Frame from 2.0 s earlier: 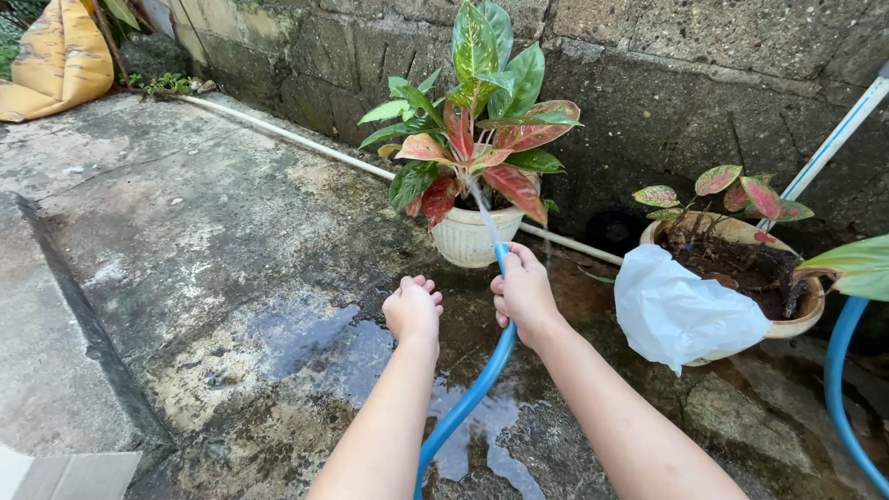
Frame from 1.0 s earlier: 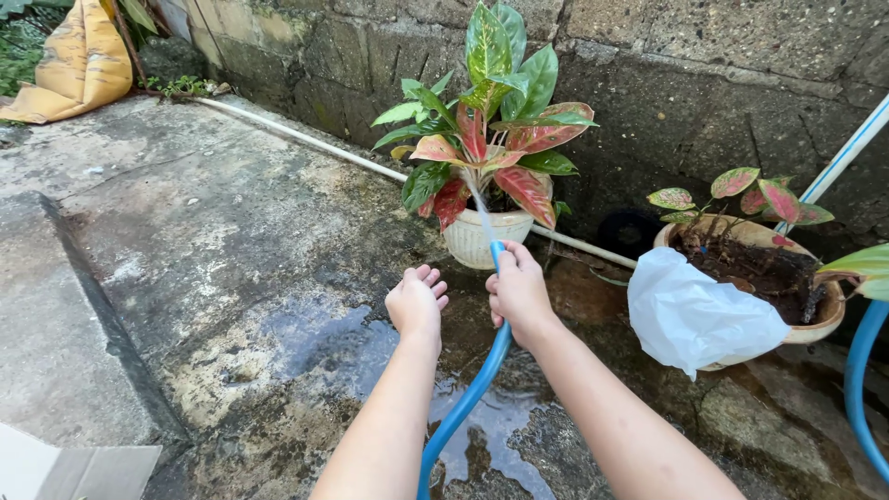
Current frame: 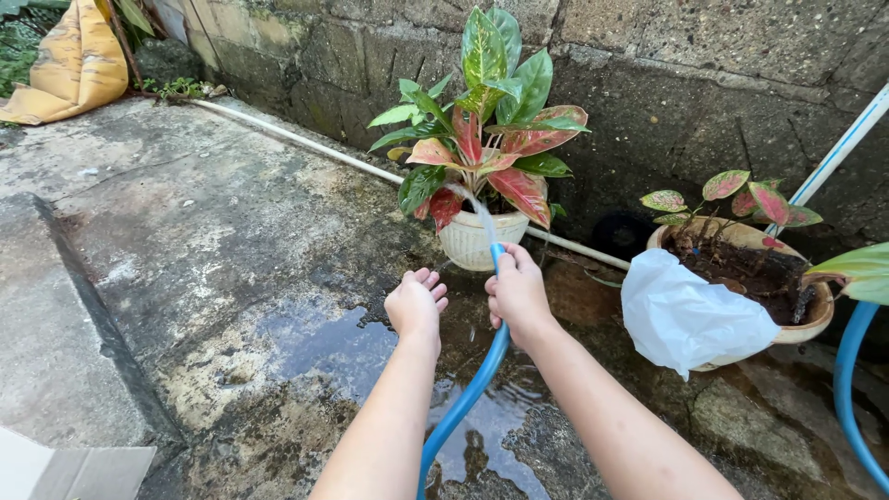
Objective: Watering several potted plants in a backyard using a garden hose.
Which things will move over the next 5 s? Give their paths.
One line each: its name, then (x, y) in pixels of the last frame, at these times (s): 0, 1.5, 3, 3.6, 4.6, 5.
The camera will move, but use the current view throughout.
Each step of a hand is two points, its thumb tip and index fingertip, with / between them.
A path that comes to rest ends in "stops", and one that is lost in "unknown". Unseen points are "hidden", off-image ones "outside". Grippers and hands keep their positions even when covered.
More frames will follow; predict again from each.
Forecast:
blue garden hose: (483, 376) (496, 373) (447, 371) (491, 364) (463, 369) (470, 368)
left hand: (408, 273)/(427, 269) (471, 262)/(480, 260) (460, 248)/(471, 259) (518, 253)/(528, 264) (472, 249)/(482, 261) (456, 260)/(463, 271)
right hand: (503, 254)/(493, 247) (535, 254)/(526, 244) (470, 247)/(465, 237) (531, 249)/(524, 242) (494, 245)/(489, 235) (505, 244)/(499, 234)

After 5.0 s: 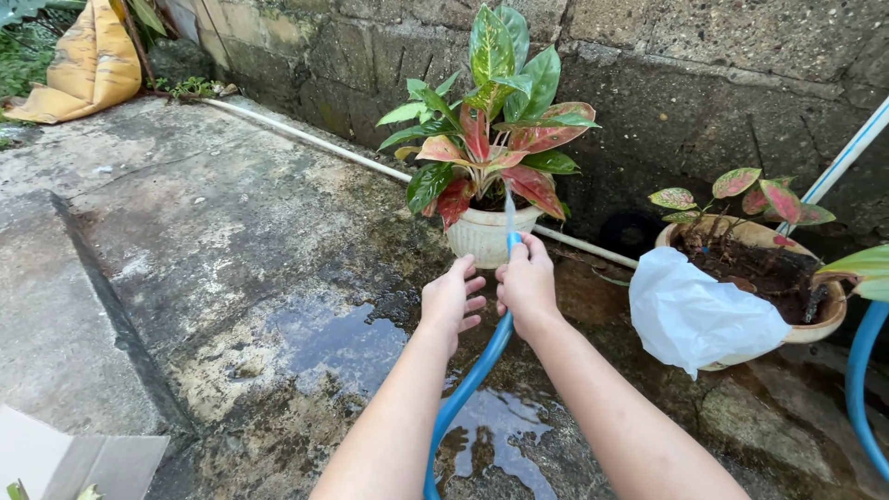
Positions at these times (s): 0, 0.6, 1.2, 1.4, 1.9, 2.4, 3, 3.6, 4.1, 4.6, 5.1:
left hand: (469, 258)/(476, 270) (483, 257)/(486, 265) (500, 275)/(489, 264) (501, 283)/(492, 269) (501, 284)/(492, 272) (502, 285)/(491, 275) (498, 284)/(490, 277) (480, 271)/(492, 274) (469, 265)/(483, 272) stops

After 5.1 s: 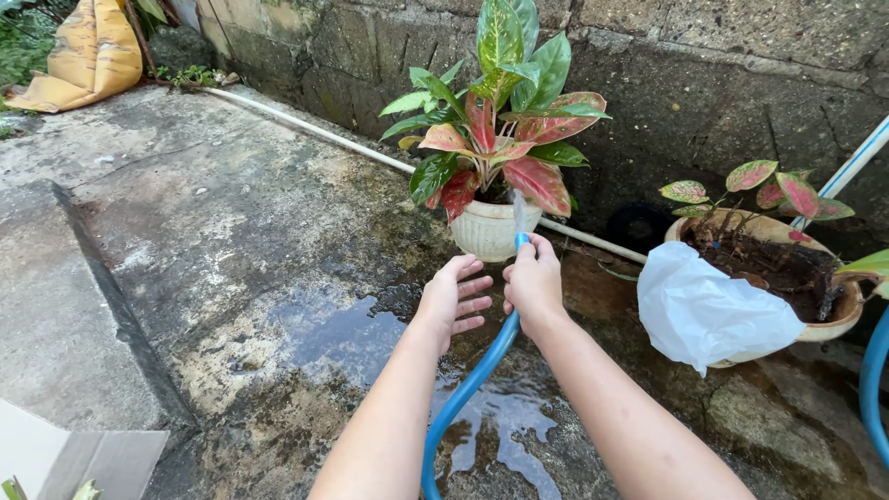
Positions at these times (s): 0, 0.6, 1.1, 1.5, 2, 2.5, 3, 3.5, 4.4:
left hand: (469, 258)/(482, 265) (463, 256)/(475, 264) (459, 257)/(471, 263) (457, 257)/(469, 263) (457, 257)/(469, 262) (458, 257)/(469, 261) (458, 257)/(468, 260) (457, 256)/(467, 259) (452, 262)/(459, 260)

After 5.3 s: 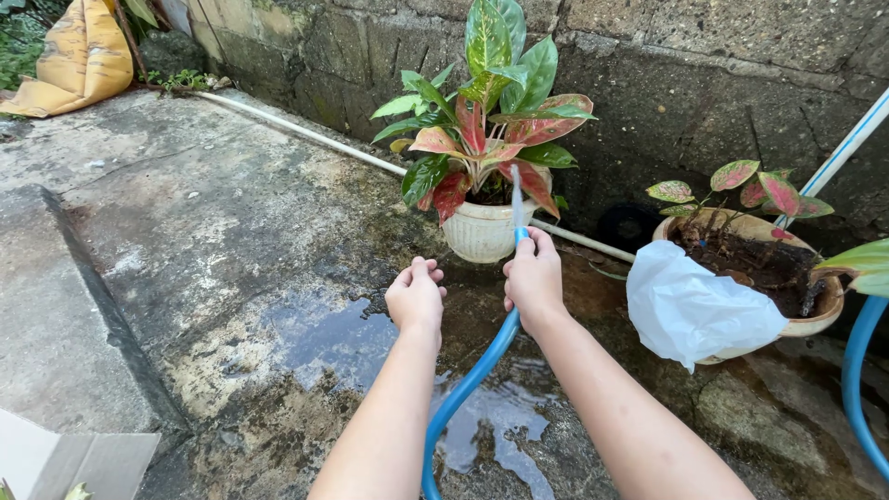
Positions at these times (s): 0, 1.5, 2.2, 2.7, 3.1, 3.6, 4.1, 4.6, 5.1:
left hand: (420, 259)/(435, 263) (412, 260)/(434, 270) (414, 261)/(434, 271) (415, 262)/(435, 271) (416, 262)/(436, 271) (418, 262)/(436, 272) (416, 263)/(435, 272) (455, 262)/(459, 268) (477, 267)/(484, 275)
right hand: (525, 238)/(521, 229) (522, 248)/(515, 240) (517, 247)/(509, 239) (512, 247)/(504, 239) (524, 242)/(517, 234) (509, 246)/(499, 239) (521, 245)/(514, 235) (511, 246)/(505, 237) (494, 249)/(488, 240)

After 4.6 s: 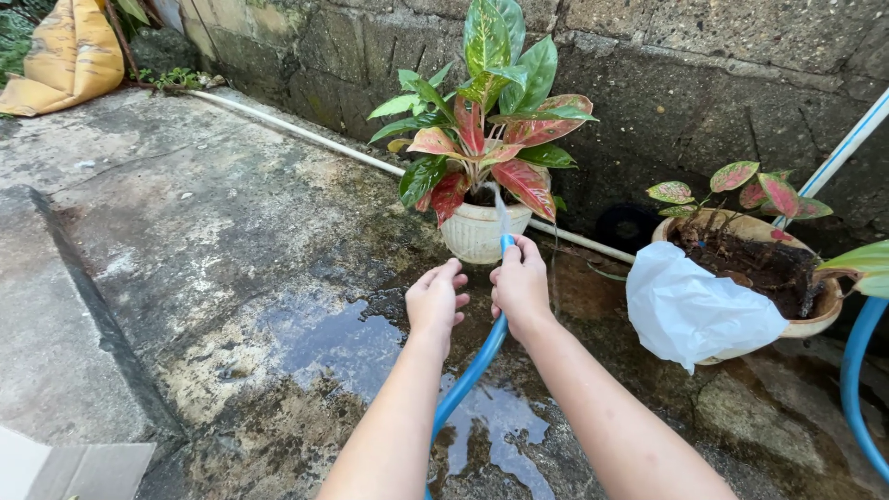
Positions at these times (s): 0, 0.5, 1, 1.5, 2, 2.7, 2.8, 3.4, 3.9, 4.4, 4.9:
blue garden hose: (479, 362) (473, 362) (475, 366) (475, 369) (481, 369) (464, 365) (463, 364) (459, 359) (459, 356) (446, 361) (455, 372)
left hand: (454, 262)/(459, 268) (476, 268)/(484, 276) (455, 263)/(469, 273) (426, 262)/(430, 266) (413, 260)/(427, 270) (398, 257)/(412, 271) (401, 257)/(415, 270) (422, 259)/(431, 270) (432, 271)/(439, 281) (429, 269)/(439, 286) (426, 271)/(434, 287)
right hand: (511, 246)/(505, 237) (494, 249)/(487, 241) (501, 248)/(496, 241) (506, 256)/(504, 248) (507, 256)/(505, 247) (488, 252)/(486, 244) (488, 252)/(486, 243) (491, 247)/(489, 238) (494, 243)/(491, 236) (482, 249)/(481, 239) (493, 250)/(489, 241)

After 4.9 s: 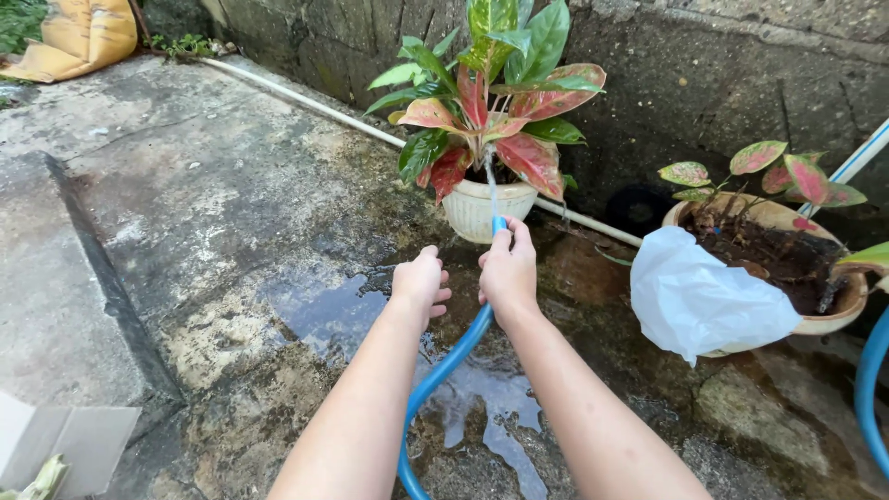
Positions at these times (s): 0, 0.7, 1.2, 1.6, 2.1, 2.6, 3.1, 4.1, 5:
blue garden hose: (460, 351) (479, 344) (484, 348) (486, 344) (486, 345) (442, 389) (440, 398) (463, 374) (482, 354)
left hand: (434, 249)/(442, 266) (447, 248)/(455, 262) (430, 249)/(444, 262) (426, 251)/(442, 265) (427, 248)/(442, 264) (433, 243)/(445, 260) (430, 241)/(442, 257) (448, 238)/(458, 256) (458, 242)/(468, 258)
right hand: (503, 229)/(500, 219) (510, 227)/(502, 218) (521, 233)/(516, 224) (518, 231)/(513, 221) (524, 227)/(517, 220) (525, 225)/(518, 215) (529, 220)/(521, 210) (528, 226)/(521, 216) (519, 230)/(511, 222)

